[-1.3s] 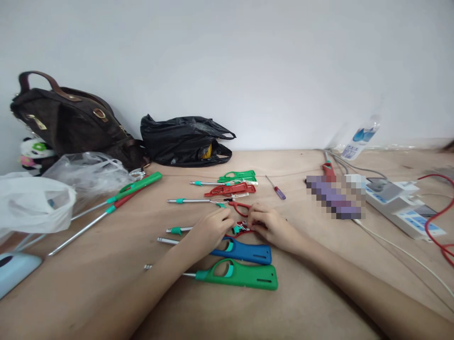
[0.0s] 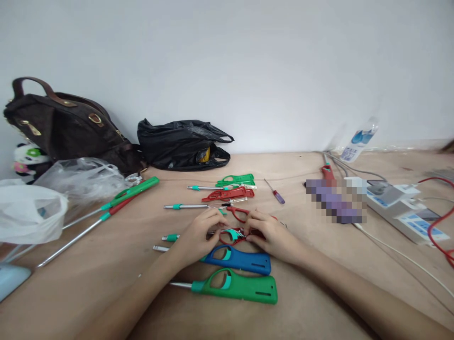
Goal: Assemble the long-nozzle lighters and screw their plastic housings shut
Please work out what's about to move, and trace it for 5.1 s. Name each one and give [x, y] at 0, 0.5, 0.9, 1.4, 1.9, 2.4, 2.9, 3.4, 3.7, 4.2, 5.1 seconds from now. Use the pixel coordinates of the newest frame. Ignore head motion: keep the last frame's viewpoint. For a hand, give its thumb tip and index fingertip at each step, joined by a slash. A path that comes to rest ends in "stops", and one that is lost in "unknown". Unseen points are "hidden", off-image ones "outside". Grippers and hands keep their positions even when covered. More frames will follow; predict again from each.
left hand: [217, 230]/[229, 231] [220, 230]/[227, 235] [219, 231]/[231, 233] [224, 231]/[227, 241] [224, 233]/[225, 242] [224, 232]/[226, 242] [224, 232]/[227, 243] [230, 232]/[227, 242] [230, 231]/[226, 240] [233, 232]/[228, 239] [235, 232]/[232, 237]
right hand: [249, 237]/[247, 240] [236, 241]/[231, 238] [240, 228]/[233, 233] [240, 231]/[238, 233] [238, 224]/[234, 227] [242, 224]/[241, 230] [243, 230]/[240, 231] [252, 231]/[247, 234] [250, 230]/[248, 237] [249, 237]/[247, 238] [250, 237]/[249, 240]

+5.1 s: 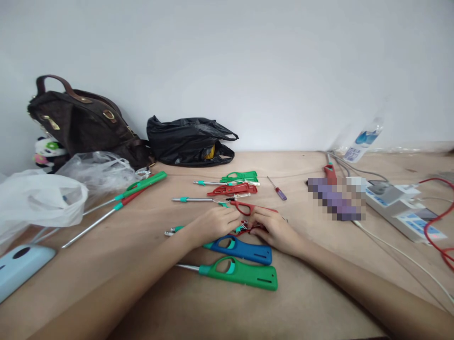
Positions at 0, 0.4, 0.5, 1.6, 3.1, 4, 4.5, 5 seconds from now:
left hand: [239, 223]/[236, 228] [241, 225]/[237, 226] [241, 225]/[236, 228] [228, 220]/[233, 227] [238, 226]/[233, 231] stops

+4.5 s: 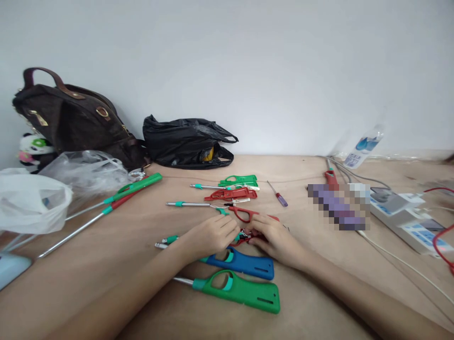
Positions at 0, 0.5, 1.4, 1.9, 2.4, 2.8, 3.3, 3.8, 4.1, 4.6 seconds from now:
left hand: [235, 233]/[234, 235] [237, 234]/[234, 236] [238, 234]/[231, 240] [220, 231]/[233, 236] [218, 233]/[234, 239] [213, 224]/[227, 227] [218, 231]/[223, 235] [219, 231]/[216, 235] [215, 232]/[217, 236] [212, 233]/[215, 239]
right hand: [252, 239]/[248, 239] [250, 237]/[251, 240] [250, 237]/[251, 240] [249, 238]/[251, 241] [246, 239]/[238, 239] [246, 238]/[236, 239] [249, 237]/[236, 237] [255, 237]/[235, 233] [251, 235]/[234, 234] [269, 223]/[263, 219]

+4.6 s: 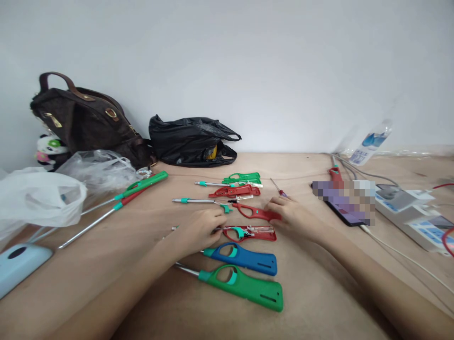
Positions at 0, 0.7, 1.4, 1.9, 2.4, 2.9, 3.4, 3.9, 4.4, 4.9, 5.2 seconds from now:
red plastic housing cover: [260, 213] [262, 225] [275, 204] [274, 205] [275, 205] [275, 205] [275, 205] [273, 205] [254, 225] [248, 228] [248, 229]
left hand: [216, 228]/[219, 233] [218, 228]/[222, 231] [234, 231]/[238, 222] [247, 236]/[248, 229] [248, 235]/[248, 230] [247, 236]/[249, 231] [247, 235]/[248, 231] [243, 230]/[244, 227] [216, 219]/[223, 218] [218, 233]/[226, 227] [219, 233]/[228, 227]
right hand: [271, 219]/[265, 216] [282, 231]/[266, 225] [293, 213]/[280, 208] [291, 213]/[281, 209] [291, 212]/[282, 209] [291, 212]/[282, 210] [291, 213]/[282, 210] [290, 213]/[279, 209] [272, 231]/[259, 226] [268, 235]/[254, 231] [267, 236]/[250, 229]

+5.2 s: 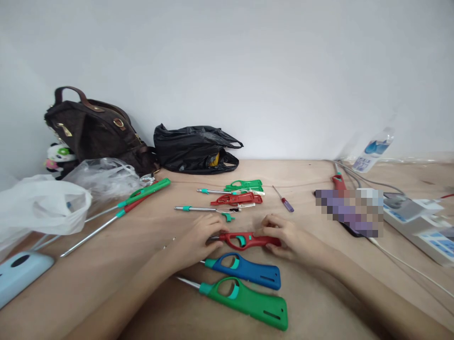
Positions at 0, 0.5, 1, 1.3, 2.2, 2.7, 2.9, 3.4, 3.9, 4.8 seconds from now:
red long-nozzle lighter body: [239, 243] [238, 243] [241, 244] [240, 243] [240, 236] [242, 241] [245, 231] [246, 229] [243, 238] [243, 240]
red plastic housing cover: [250, 239] [250, 240] [251, 240] [252, 239] [250, 234] [250, 240] [254, 231] [255, 229] [251, 237] [251, 239]
left hand: [221, 243]/[231, 236] [226, 240]/[232, 241] [236, 246]/[228, 244] [230, 242]/[230, 240] [231, 236]/[236, 242] [241, 240]/[243, 237] [225, 225]/[229, 205] [216, 225]/[218, 226] [235, 237]/[235, 238] [228, 236]/[231, 247]
right hand: [270, 247]/[253, 239] [268, 246]/[253, 242] [270, 246]/[256, 240] [270, 250]/[259, 238] [258, 241]/[259, 241] [253, 242]/[259, 244] [256, 235]/[264, 238] [258, 234]/[265, 237] [255, 241]/[260, 243] [250, 243]/[260, 244]

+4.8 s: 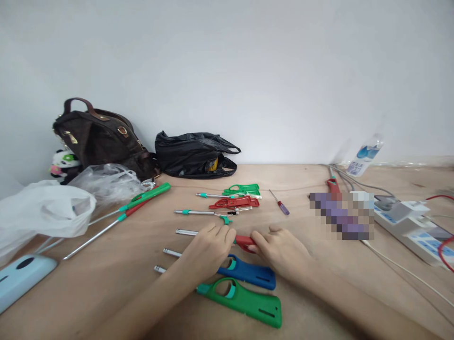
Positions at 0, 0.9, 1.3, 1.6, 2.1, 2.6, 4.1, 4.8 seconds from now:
red plastic housing cover: [248, 241] [254, 233] [249, 234] [248, 236] stops
left hand: [225, 238]/[228, 249] [243, 237]/[248, 236] [236, 239]/[251, 235] [232, 243]/[249, 237] [230, 247]/[247, 237] [238, 243]/[248, 237] stops
right hand: [247, 245]/[257, 246] [255, 236]/[255, 233] [295, 231]/[289, 235] [292, 238]/[288, 238] [289, 232]/[286, 237] [254, 230]/[255, 235] [254, 234]/[256, 236] [257, 235]/[253, 240]

